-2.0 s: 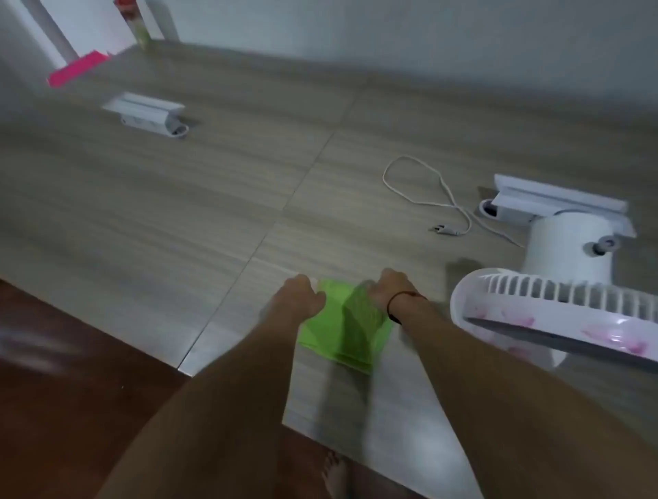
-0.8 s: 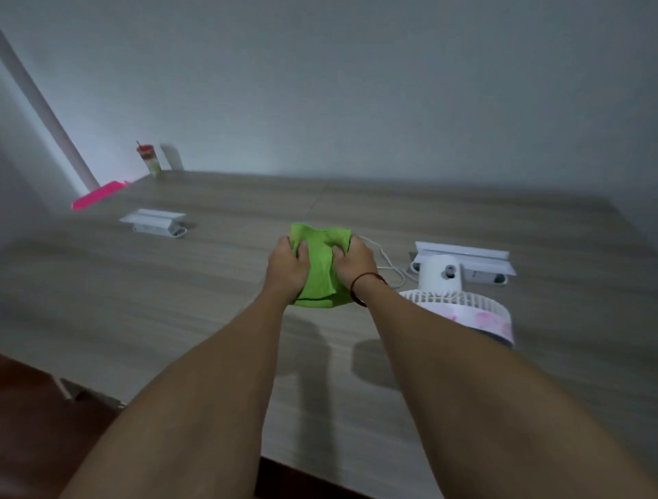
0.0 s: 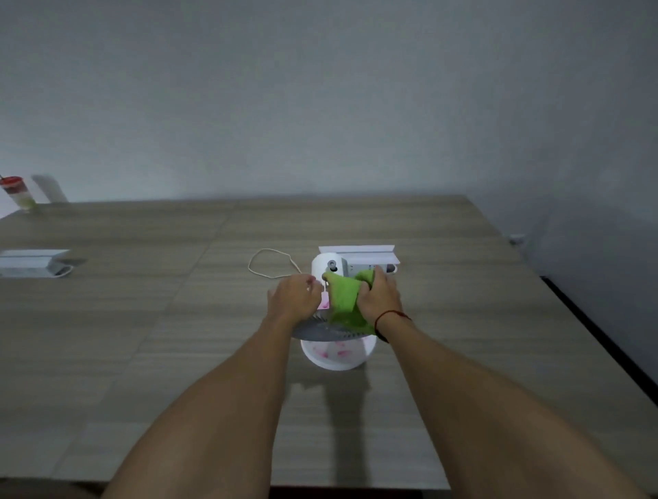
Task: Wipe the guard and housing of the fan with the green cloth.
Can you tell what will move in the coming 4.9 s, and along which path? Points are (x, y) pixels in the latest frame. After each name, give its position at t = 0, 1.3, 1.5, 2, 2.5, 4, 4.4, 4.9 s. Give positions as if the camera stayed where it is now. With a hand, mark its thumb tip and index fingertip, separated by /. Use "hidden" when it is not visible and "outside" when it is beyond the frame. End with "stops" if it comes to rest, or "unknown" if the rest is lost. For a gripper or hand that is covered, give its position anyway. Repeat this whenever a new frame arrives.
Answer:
green cloth: (347, 299) (348, 272) (360, 304) (330, 271) (363, 308) (327, 261) (332, 275) (327, 264)
white desk fan: (331, 309) (326, 293) (327, 292) (320, 290) (329, 289) (317, 286) (324, 291) (324, 291)
left hand: (317, 277)/(317, 284) (310, 271)/(309, 278) (307, 270)/(309, 275) (308, 267)/(308, 278) (306, 266)/(301, 269) (305, 260)/(304, 272) (321, 258)/(316, 263) (302, 238)/(302, 237)
right hand: (364, 282)/(373, 268) (357, 261)/(359, 258) (377, 281)/(365, 286) (335, 259)/(344, 245) (372, 276)/(356, 287) (331, 243)/(320, 256) (339, 267)/(350, 260) (349, 249)/(345, 260)

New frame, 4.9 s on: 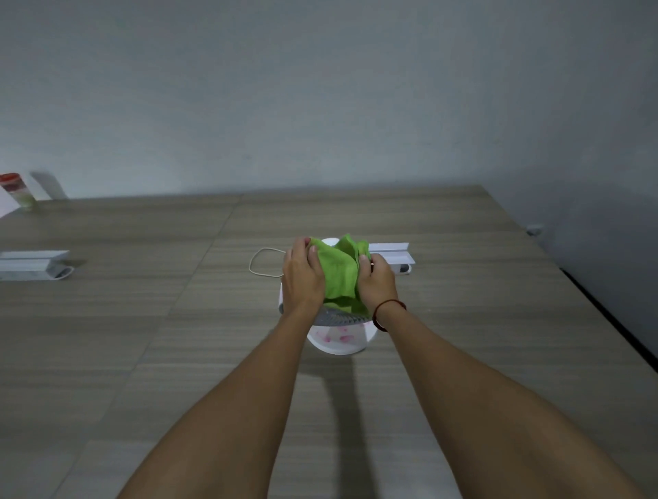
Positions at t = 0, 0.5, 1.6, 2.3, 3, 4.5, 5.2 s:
green cloth: (340, 274) (342, 284) (341, 272) (320, 266) (320, 262) (311, 254) (306, 256)
white desk fan: (335, 307) (335, 307) (337, 291) (343, 283) (345, 278) (333, 272) (329, 273)
left hand: (311, 246)/(311, 244) (329, 271)/(319, 252) (348, 272)/(341, 251) (330, 271)/(325, 253) (328, 261)/(324, 249) (318, 254)/(315, 246) (315, 262)/(314, 247)
right hand: (364, 256)/(360, 269) (371, 272)/(362, 272) (373, 280)/(366, 273) (371, 273)/(365, 267) (374, 270)/(367, 266) (341, 246)/(360, 248) (341, 247)/(357, 250)

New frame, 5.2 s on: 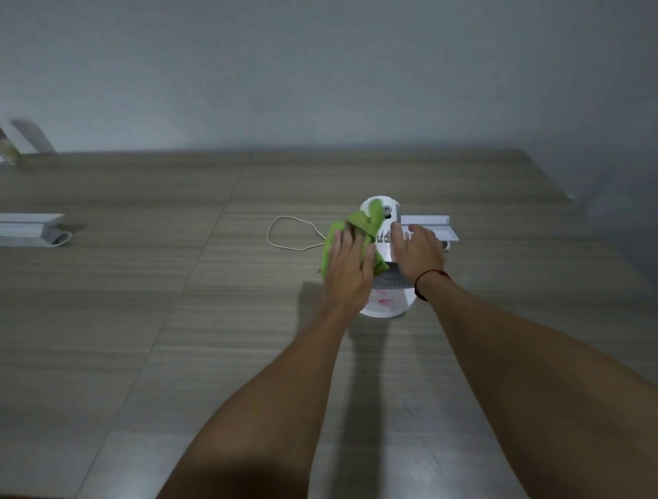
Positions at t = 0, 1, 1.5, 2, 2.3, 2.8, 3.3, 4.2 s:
green cloth: (355, 237) (336, 254) (335, 258) (415, 248) (399, 248) (421, 267) (389, 240) (388, 242)
left hand: (368, 245)/(362, 225) (329, 238)/(339, 249) (326, 242)/(337, 253) (419, 230)/(411, 206) (355, 231)/(346, 226) (357, 231)/(355, 233) (352, 230)/(352, 240) (351, 224)/(345, 225)
right hand: (396, 226)/(410, 229) (401, 221)/(407, 229) (407, 220)/(409, 230) (434, 206)/(412, 228) (436, 220)/(444, 220) (447, 233)/(430, 235) (403, 213)/(387, 218) (397, 211)/(386, 204)

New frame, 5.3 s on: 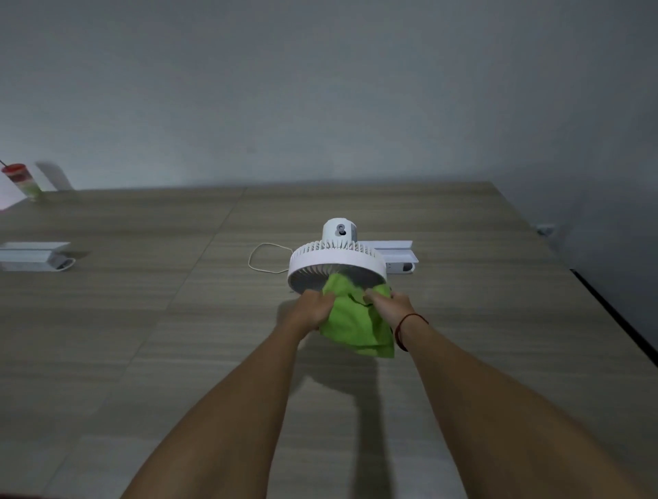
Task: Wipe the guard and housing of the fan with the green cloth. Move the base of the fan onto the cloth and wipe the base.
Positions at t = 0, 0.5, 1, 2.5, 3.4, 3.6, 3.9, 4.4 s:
green cloth: (357, 317) (330, 340) (334, 365) (341, 414) stops
white desk fan: (337, 262) (337, 262) (337, 262) (337, 262) (341, 264) (342, 273) (343, 299) (345, 335)
left hand: (333, 294)/(331, 307) (304, 314)/(307, 324) (313, 353)/(306, 340) (306, 349)/(302, 335) (323, 310)/(318, 297) (322, 320)/(315, 305) (325, 350)/(310, 329) (320, 396)/(302, 369)
right hand: (364, 292)/(371, 296) (332, 324)/(339, 324) (357, 337)/(364, 341) (363, 355)/(366, 341) (371, 305)/(378, 296) (373, 314)/(380, 306) (375, 343)/(382, 333) (379, 384)/(388, 371)

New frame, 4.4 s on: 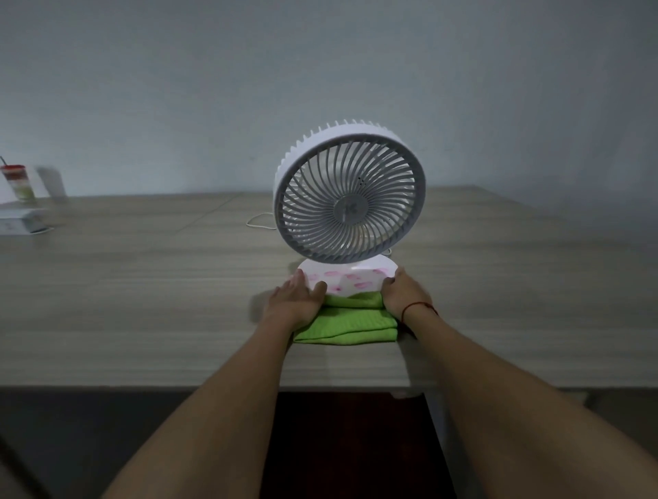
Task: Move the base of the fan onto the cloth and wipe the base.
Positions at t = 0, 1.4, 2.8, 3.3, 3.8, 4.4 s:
green cloth: (347, 320) (371, 307) (399, 304) (396, 293) (394, 297) (398, 300)
left hand: (321, 282)/(299, 268) (351, 276)/(337, 283) (350, 294)/(309, 274) stops
right hand: (389, 276)/(398, 274) (394, 269)/(398, 276) (368, 285)/(367, 270) (359, 269)/(364, 267) (376, 272)/(382, 261) (383, 277)/(386, 270)

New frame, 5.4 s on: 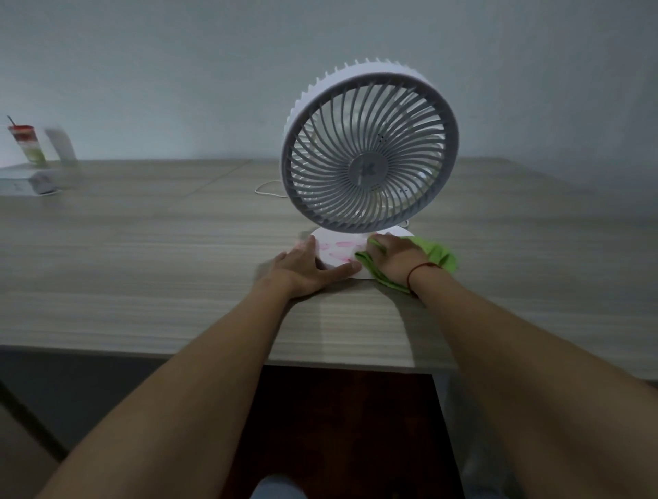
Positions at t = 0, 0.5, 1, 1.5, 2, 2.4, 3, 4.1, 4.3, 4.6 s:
green cloth: (409, 262) (404, 274) (404, 268) (405, 263) (397, 276) (396, 269) (359, 272) (328, 261) (311, 248) (322, 252)
left hand: (359, 265)/(321, 247) (360, 265)/(321, 245) (359, 264)/(320, 250) (360, 265)/(319, 242) (358, 246)/(343, 276) (376, 260)/(367, 271) (331, 246)/(317, 238) (347, 253)/(341, 242) (327, 238)/(321, 230) (342, 241)/(338, 242)
right hand: (368, 245)/(374, 249) (387, 248)/(387, 242) (366, 252)/(364, 253) (367, 244)/(371, 245) (443, 254)/(450, 253) (402, 257)/(417, 255) (404, 244)/(404, 240) (406, 248)/(401, 249) (398, 251)/(397, 253) (371, 261)/(389, 239)

